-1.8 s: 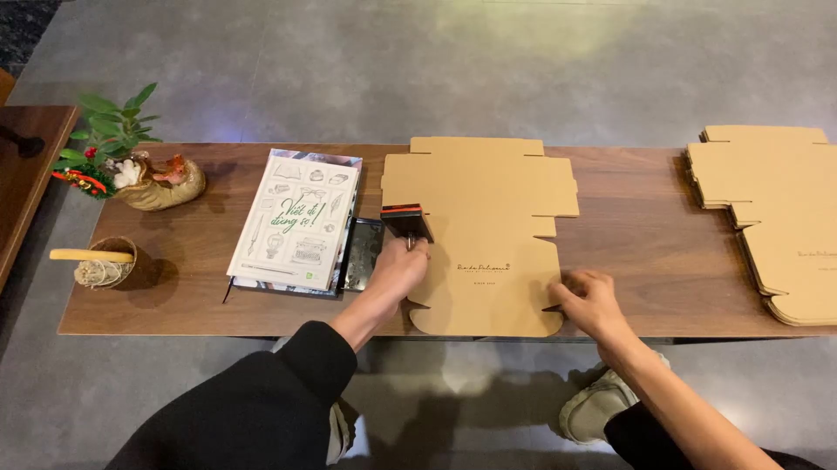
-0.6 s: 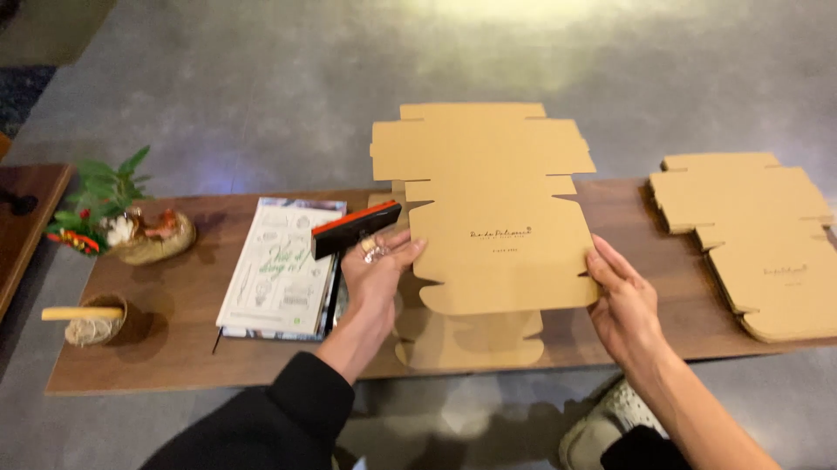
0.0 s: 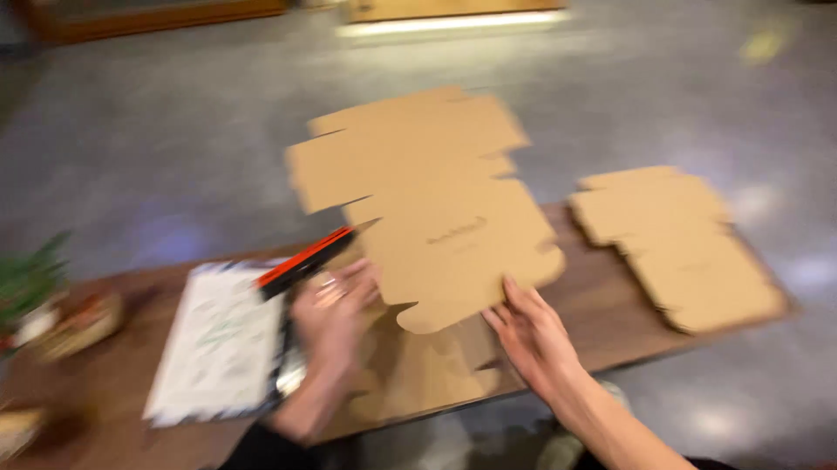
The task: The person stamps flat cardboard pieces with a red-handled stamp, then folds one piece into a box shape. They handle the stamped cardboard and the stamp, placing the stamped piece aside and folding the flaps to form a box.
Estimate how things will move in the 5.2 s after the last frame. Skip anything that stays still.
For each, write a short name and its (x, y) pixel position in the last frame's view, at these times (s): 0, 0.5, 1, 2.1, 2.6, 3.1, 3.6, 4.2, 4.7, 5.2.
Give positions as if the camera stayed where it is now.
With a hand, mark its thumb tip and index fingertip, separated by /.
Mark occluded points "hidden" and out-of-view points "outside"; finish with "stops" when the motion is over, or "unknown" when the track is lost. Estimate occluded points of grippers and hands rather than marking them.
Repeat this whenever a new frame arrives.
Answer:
red and black stamp: (307, 264) (324, 270) (313, 289) (328, 287) (327, 285) (331, 284) (370, 281) (384, 302) (452, 283) (522, 283)
flat cardboard box blank: (429, 206) (705, 198) (675, 238) (668, 233) (663, 230) (664, 231) (646, 244) stops
flat cardboard box blank: (416, 366) (416, 366) (416, 366) (416, 366) (416, 366) (416, 366) (416, 366) (416, 366) (395, 307) (411, 300)
left hand: (374, 274)/(360, 263) (371, 277)/(378, 288) (343, 303)/(361, 302) (363, 300)/(391, 316) (362, 298)/(391, 316) (369, 296)/(397, 314) (393, 287)/(411, 308) (407, 311)/(420, 321) (439, 384)/(417, 362) (359, 418)/(388, 404)
right hand: (510, 285)/(500, 268) (775, 295)/(786, 284) (757, 311)/(763, 312) (651, 289)/(714, 259) (638, 287)/(692, 260) (636, 285)/(686, 262) (582, 245)/(596, 212) (392, 349)/(403, 321) (473, 285)/(471, 295) (494, 269)/(494, 277)

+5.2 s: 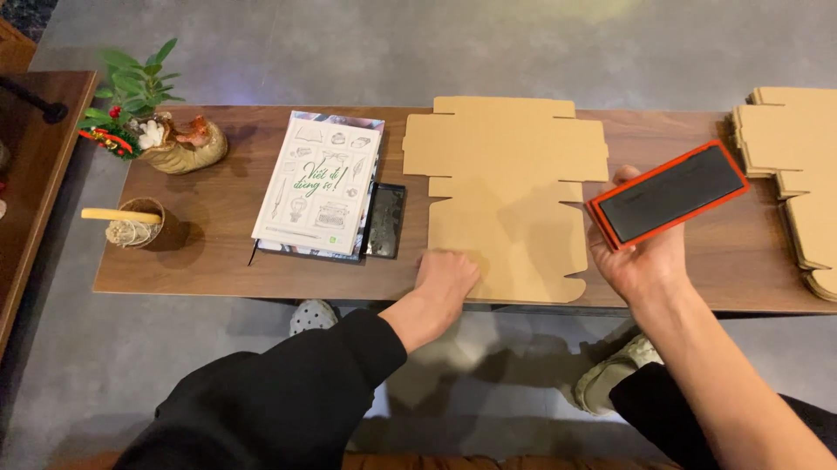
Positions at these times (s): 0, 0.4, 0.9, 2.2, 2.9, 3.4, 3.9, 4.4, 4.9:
red and black stamp: (668, 196) (669, 212) (645, 204) (511, 241) stops
left hand: (427, 297)/(461, 292) (452, 292)/(462, 299) (445, 289)/(460, 289) (489, 324)/(489, 286) stops
right hand: (633, 174)/(634, 182) (636, 189)/(640, 194) (651, 183)/(627, 194) (506, 250)/(516, 249) stops

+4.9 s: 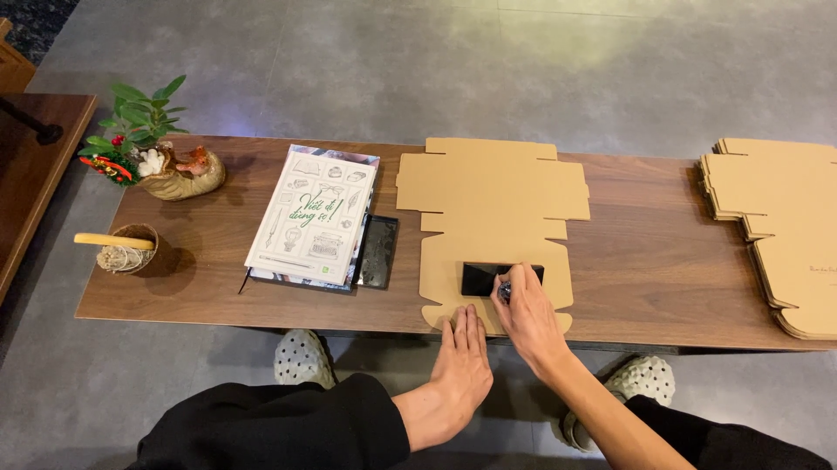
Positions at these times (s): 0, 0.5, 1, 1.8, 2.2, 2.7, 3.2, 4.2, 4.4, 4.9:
red and black stamp: (501, 279) (501, 281) (502, 279) (500, 279) (499, 275) (498, 272) (498, 273) (703, 167) (792, 168) (742, 218)
left hand: (479, 361)/(480, 321) (480, 358)/(480, 321) (479, 362)/(480, 321) (480, 360)/(480, 320) (481, 359)/(481, 318) (473, 330)/(485, 281) (499, 370)/(486, 288) (487, 349)/(460, 330) (429, 330)/(451, 336) (437, 330)/(458, 311)
right hand: (497, 288)/(506, 288) (496, 288)/(506, 287) (497, 287)/(507, 289) (493, 285)/(505, 287) (493, 276)/(510, 275) (490, 270)/(510, 269) (489, 272)/(510, 272) (716, 184)/(707, 180) (752, 183)/(747, 181) (673, 203)/(687, 202)

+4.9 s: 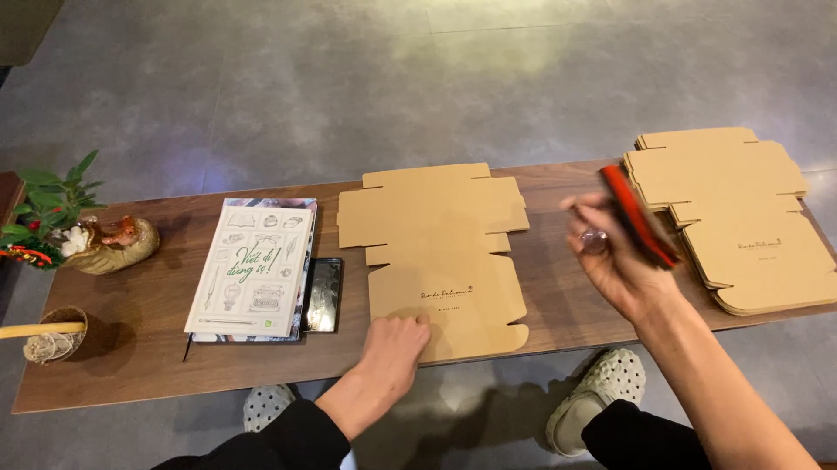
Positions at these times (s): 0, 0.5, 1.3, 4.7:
red and black stamp: (637, 218) (559, 269) (569, 255) outside
flat cardboard box blank: (438, 256) (440, 244) (445, 234) (716, 216)
left hand: (395, 360)/(413, 338) (409, 343)/(400, 317) (441, 324)/(422, 296) (383, 301)/(376, 277)
right hand: (578, 211)/(588, 209) (533, 276)/(528, 271) (561, 287)/(537, 272) (809, 303)/(812, 324)

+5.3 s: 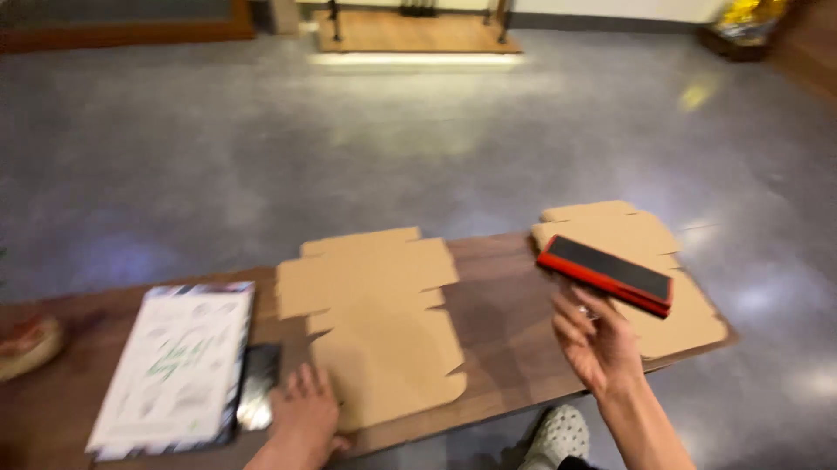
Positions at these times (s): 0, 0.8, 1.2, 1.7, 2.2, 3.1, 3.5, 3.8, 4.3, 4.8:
red and black stamp: (605, 275) (409, 324) (398, 351) (396, 356) stops
left hand: (346, 453)/(318, 368) outside/(356, 394) outside/(354, 398) stops
right hand: (574, 296)/(577, 273) (422, 320)/(429, 322) (398, 354)/(404, 354) (394, 360)/(399, 361) (394, 360)/(398, 363) (393, 362)/(397, 362) (394, 361)/(397, 363) (393, 361)/(397, 364) (391, 358)/(397, 361) (388, 351)/(399, 352)

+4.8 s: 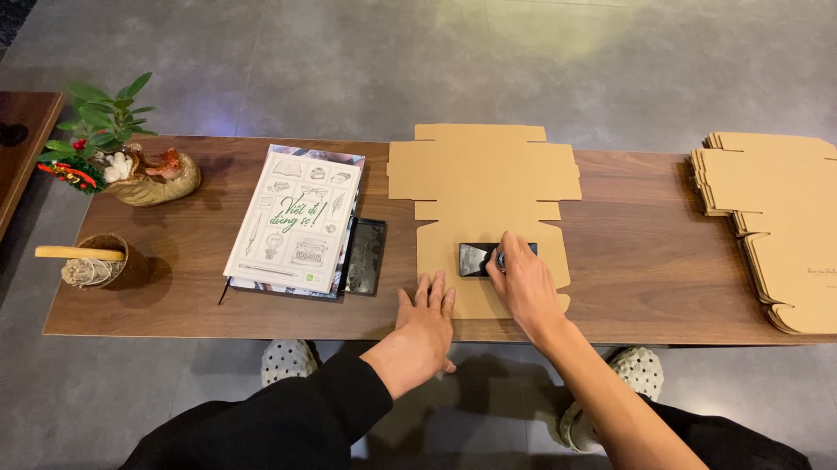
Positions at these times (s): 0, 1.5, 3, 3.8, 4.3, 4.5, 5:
red and black stamp: (497, 260) (547, 202) (669, 210) (652, 215) (624, 211) (610, 218) (600, 220)
white illustrated book stacked on a notebook: (296, 219) (296, 219) (296, 219) (302, 220) (306, 223) (306, 227) (270, 227)
black smartphone: (364, 256) (364, 256) (364, 256) (383, 230) (399, 209) (398, 205) (359, 192)
left hand: (453, 373)/(452, 290) (414, 308)/(384, 327) (394, 311)/(372, 291) (394, 255)/(348, 249) (410, 236)/(370, 223) (409, 231)/(370, 214) (373, 215)/(333, 205)
right hand: (493, 257)/(506, 261) (564, 199)/(568, 200) (675, 226)/(683, 249) (659, 228)/(670, 252) (630, 223)/(646, 246) (630, 224)/(627, 251) (613, 227)/(614, 241)

